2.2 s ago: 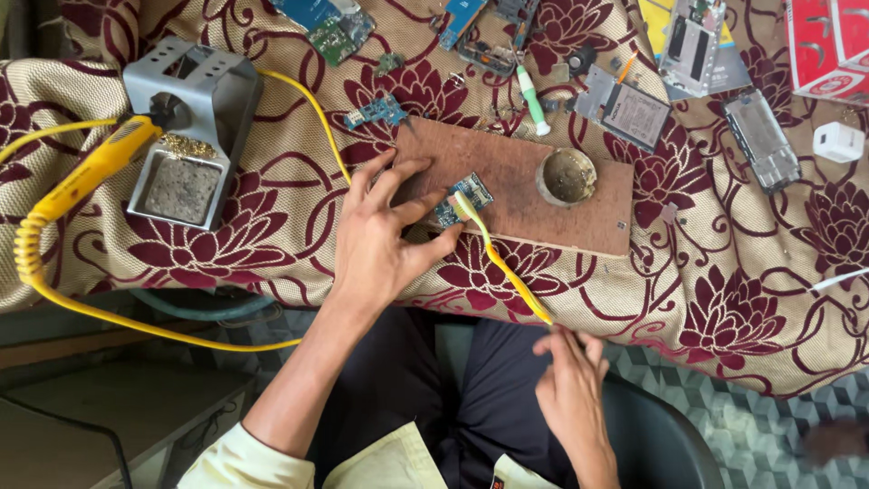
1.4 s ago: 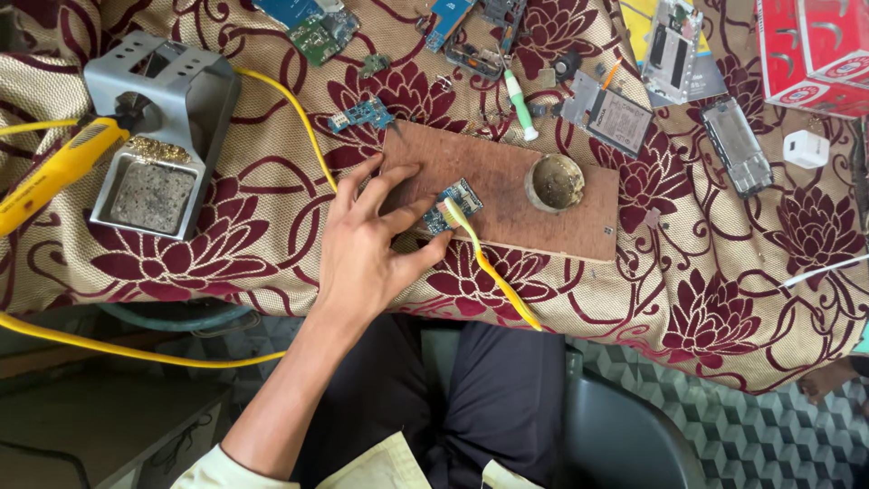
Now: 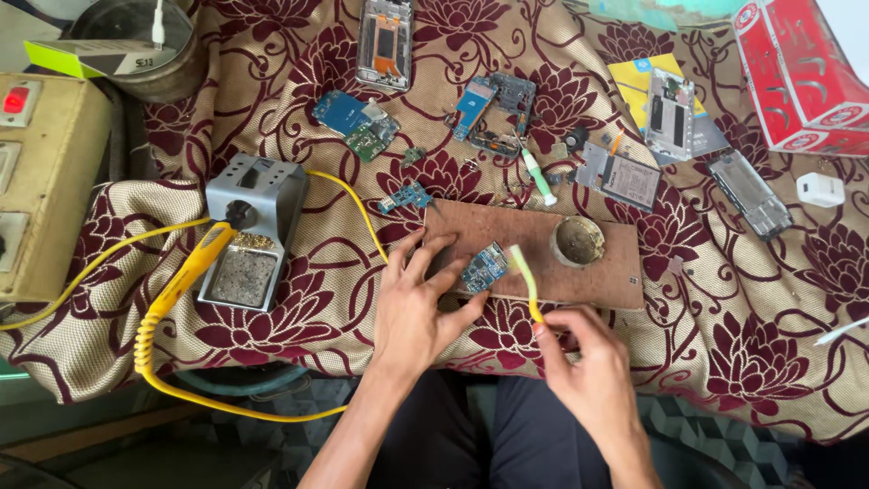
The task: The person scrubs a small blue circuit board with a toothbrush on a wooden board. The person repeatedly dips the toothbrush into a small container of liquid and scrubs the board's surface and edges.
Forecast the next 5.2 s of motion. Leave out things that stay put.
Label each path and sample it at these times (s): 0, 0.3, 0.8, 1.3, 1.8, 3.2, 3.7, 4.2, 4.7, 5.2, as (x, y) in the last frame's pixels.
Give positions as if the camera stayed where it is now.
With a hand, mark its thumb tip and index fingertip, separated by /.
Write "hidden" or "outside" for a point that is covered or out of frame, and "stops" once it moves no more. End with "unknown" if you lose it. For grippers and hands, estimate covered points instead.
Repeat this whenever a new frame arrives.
yellow and green toothbrush: (538, 315) (525, 308) (529, 322) (513, 311) (516, 314) (528, 319) (521, 313) (520, 313) (567, 258) (585, 424)
left hand: (478, 298)/(462, 264) (478, 297)/(465, 265) (480, 298)/(469, 268) (480, 295)/(469, 264) (479, 298)/(469, 269) (493, 467)/(492, 453) (493, 291)/(478, 250) (480, 293)/(469, 256) stops
right hand: (542, 326)/(548, 313) (539, 331)/(534, 309) (531, 343)/(526, 325) (529, 343)/(517, 321) (533, 349)/(525, 327) (536, 349)/(527, 335) (529, 349)/(519, 318) (527, 344)/(518, 316) (563, 289)/(569, 265) (564, 411)/(592, 443)

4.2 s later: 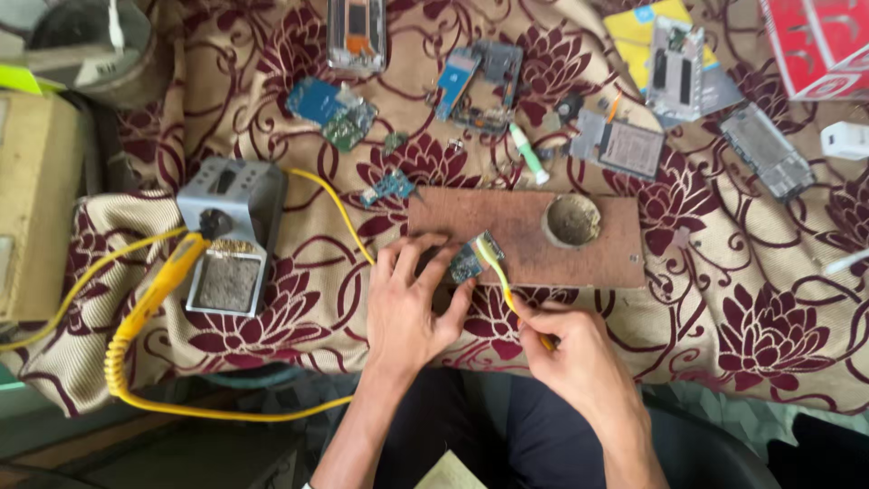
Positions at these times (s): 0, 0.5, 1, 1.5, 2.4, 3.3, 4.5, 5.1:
yellow and green toothbrush: (512, 302) (555, 244) (591, 402) (580, 372) (573, 367) (519, 294) (509, 297) (507, 291)
right hand: (522, 331)/(512, 303) (555, 275)/(562, 249) (570, 388)/(600, 419) (568, 371)/(582, 368) (564, 368)/(578, 368) (540, 316)/(526, 285) (521, 318)/(516, 310) (523, 317)/(514, 294)

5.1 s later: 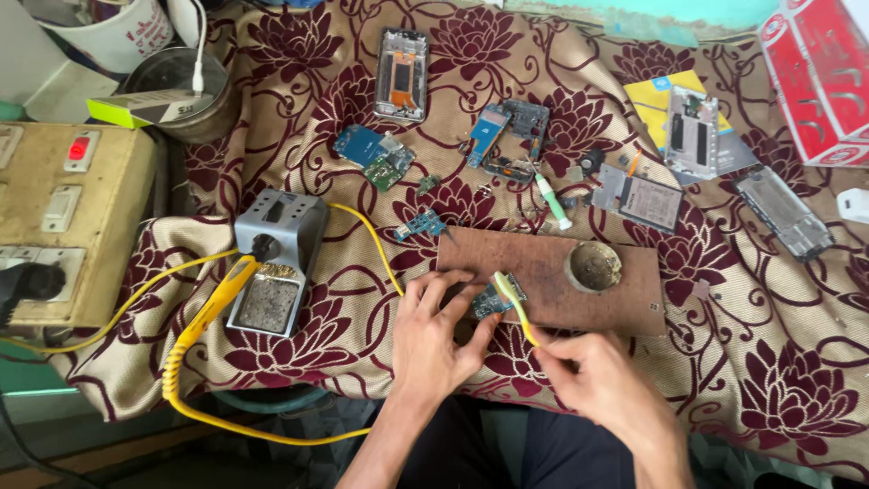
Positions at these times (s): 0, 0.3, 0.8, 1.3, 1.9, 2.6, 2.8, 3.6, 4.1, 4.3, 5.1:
yellow and green toothbrush: (530, 333) (525, 328) (542, 322) (530, 344) (567, 348) (534, 349) (530, 346) (545, 345) stops
small blue circuit board: (496, 296) (496, 297) (496, 297) (497, 294) (491, 298) (483, 306) stops
right hand: (544, 360)/(536, 336) (545, 349)/(541, 303) (555, 332)/(553, 312) (541, 364)/(530, 331) (567, 346)/(560, 316) (528, 359)/(519, 319) (531, 357)/(519, 318) (535, 335)/(517, 307) (533, 327)/(518, 298) (538, 330)/(519, 301) (531, 332)/(515, 303)

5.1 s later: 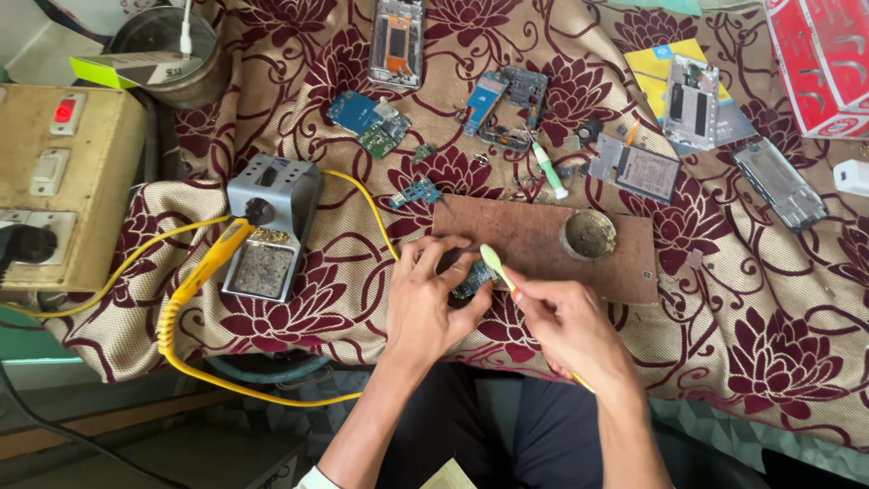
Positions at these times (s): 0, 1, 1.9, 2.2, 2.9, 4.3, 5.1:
yellow and green toothbrush: (530, 310) (530, 304) (523, 299) (519, 299) (521, 306) (519, 293) (540, 319)
right hand: (519, 300)/(503, 272) (517, 292)/(501, 264) (520, 290)/(506, 260) (514, 290)/(499, 260) (509, 291)/(495, 262) (511, 277)/(506, 245) (533, 309)/(516, 282)

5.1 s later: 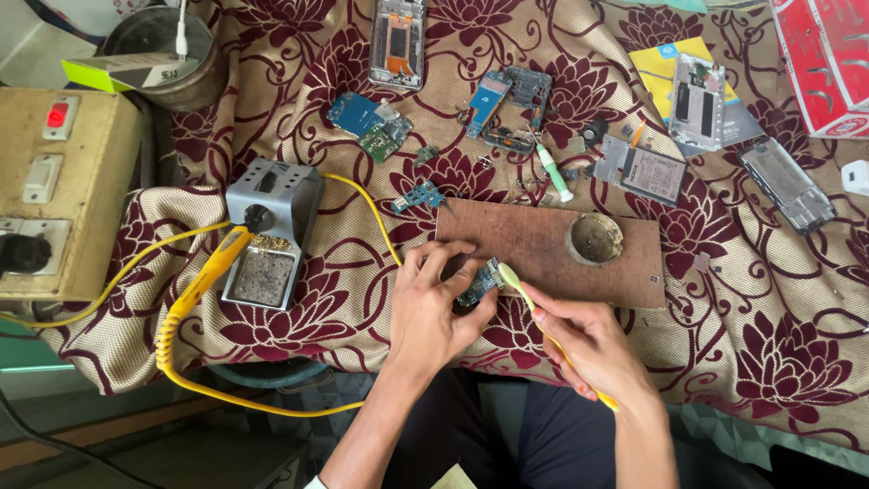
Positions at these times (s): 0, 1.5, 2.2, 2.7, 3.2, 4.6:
yellow and green toothbrush: (549, 327) (544, 327) (555, 339) (530, 311) (560, 335) (547, 314)
right hand: (542, 317)/(524, 289) (535, 318)/(515, 287) (548, 327)/(529, 297) (521, 301)/(509, 270) (547, 323)/(531, 293) (534, 302)/(512, 274)

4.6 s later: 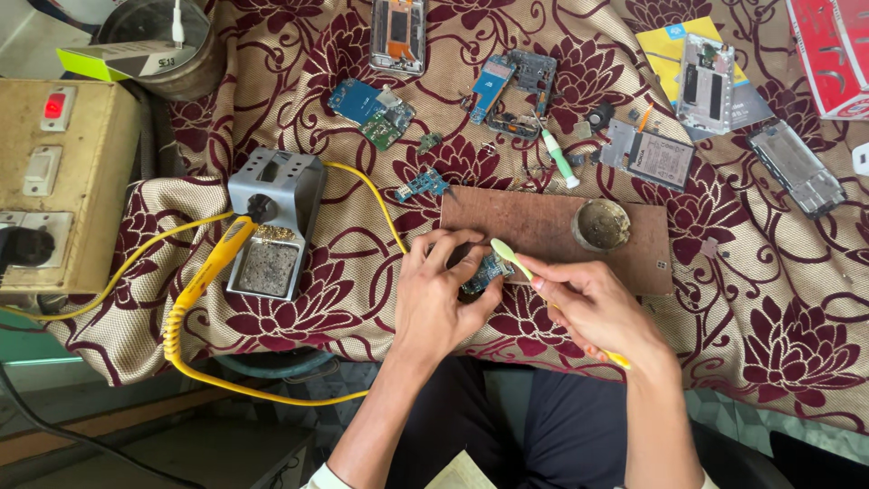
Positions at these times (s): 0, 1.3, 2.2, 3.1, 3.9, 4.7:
yellow and green toothbrush: (551, 297) (540, 298) (528, 293) (529, 295) (535, 308) (541, 307)
right hand: (538, 285)/(516, 258) (531, 287)/(515, 254) (518, 275)/(508, 244) (522, 283)/(510, 252) (529, 296)/(515, 264) (528, 289)/(517, 259)

